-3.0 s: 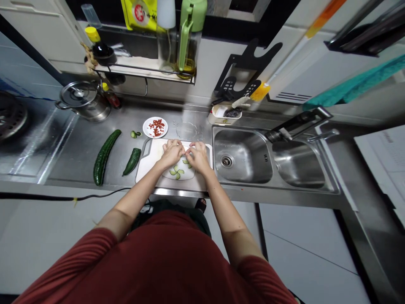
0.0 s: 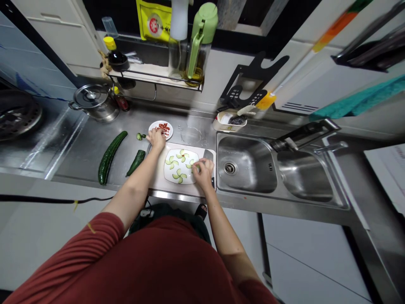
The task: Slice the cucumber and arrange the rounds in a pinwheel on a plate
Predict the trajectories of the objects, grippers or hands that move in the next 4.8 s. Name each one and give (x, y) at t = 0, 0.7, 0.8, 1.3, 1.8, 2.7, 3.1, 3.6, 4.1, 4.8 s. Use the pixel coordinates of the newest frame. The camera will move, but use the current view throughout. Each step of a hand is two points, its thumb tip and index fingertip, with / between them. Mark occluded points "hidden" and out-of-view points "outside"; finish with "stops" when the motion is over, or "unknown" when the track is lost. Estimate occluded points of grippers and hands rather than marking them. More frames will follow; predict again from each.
small red chili piece: hidden hidden hidden hidden (174, 132) (185, 163) (183, 167) (184, 170) hidden hidden
left hand: (163, 135)/(165, 132) (166, 131)/(168, 131) (167, 131)/(168, 130) (168, 130)/(169, 131) (179, 131)/(177, 131) (182, 162)/(182, 162) (182, 166)/(181, 166) (177, 168)/(176, 165) (176, 173)/(176, 171) (178, 174)/(177, 171)
right hand: (195, 166)/(194, 167) (195, 166)/(194, 166) (195, 166)/(194, 166) (195, 166)/(195, 166) (192, 163)/(191, 164) (187, 164)/(186, 164) (185, 168)/(184, 169) (185, 171)/(184, 172) (182, 175)/(181, 177) (181, 175)/(181, 176)

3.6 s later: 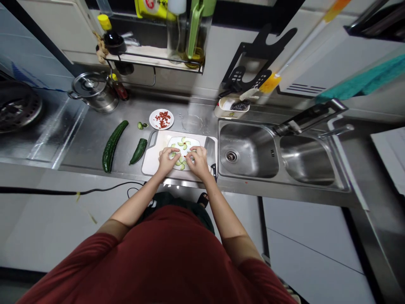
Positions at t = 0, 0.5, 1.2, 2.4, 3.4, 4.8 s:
left hand: (179, 154)/(178, 152) (179, 160)/(178, 158) (181, 161)/(179, 158) (181, 161)/(179, 158) (178, 151)/(177, 150) (154, 119)/(155, 118)

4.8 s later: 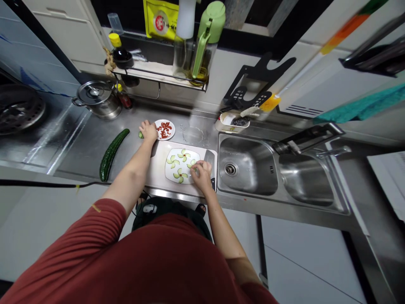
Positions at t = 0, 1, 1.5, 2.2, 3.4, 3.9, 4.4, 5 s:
left hand: (155, 129)/(157, 128) (155, 128)/(155, 129) (154, 127)/(156, 127) (156, 128)/(157, 129) (155, 126)/(156, 127) (170, 139)/(169, 139) (174, 158)/(175, 157) (172, 161)/(174, 161)
right hand: (193, 169)/(192, 170) (192, 167)/(191, 168) (190, 166)/(189, 166) (189, 167)/(189, 168) (185, 166)/(184, 166) (184, 155)/(183, 156) (179, 157)/(179, 158) (177, 162)/(176, 162)

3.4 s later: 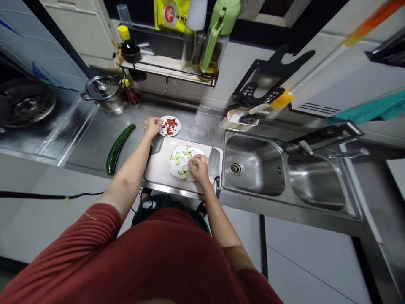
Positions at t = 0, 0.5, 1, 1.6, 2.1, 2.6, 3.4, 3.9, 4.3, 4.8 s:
left hand: (161, 122)/(162, 123) (176, 135)/(175, 135) (179, 154)/(180, 154) (177, 157)/(179, 157) (177, 157)/(178, 152) (170, 157)/(170, 149) (176, 157)/(175, 149) stops
right hand: (190, 163)/(189, 163) (190, 152)/(188, 153) (185, 154)/(184, 155) (182, 158)/(181, 159) (181, 156)/(180, 158) (180, 158)/(179, 159) (179, 157)/(178, 159) (183, 158)/(182, 158) (180, 160)/(179, 160) (180, 160)/(179, 160)

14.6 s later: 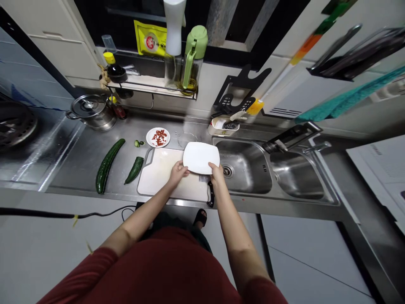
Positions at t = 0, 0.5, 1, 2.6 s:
empty white square plate: (201, 158) (187, 145) (186, 142) (186, 140)
left hand: (189, 166)/(185, 162) (176, 153)/(175, 150) (176, 150)/(174, 147) (160, 150)/(157, 147)
right hand: (209, 164)/(212, 160) (195, 153)/(199, 150) (194, 150)/(199, 147) (209, 168)/(209, 167)

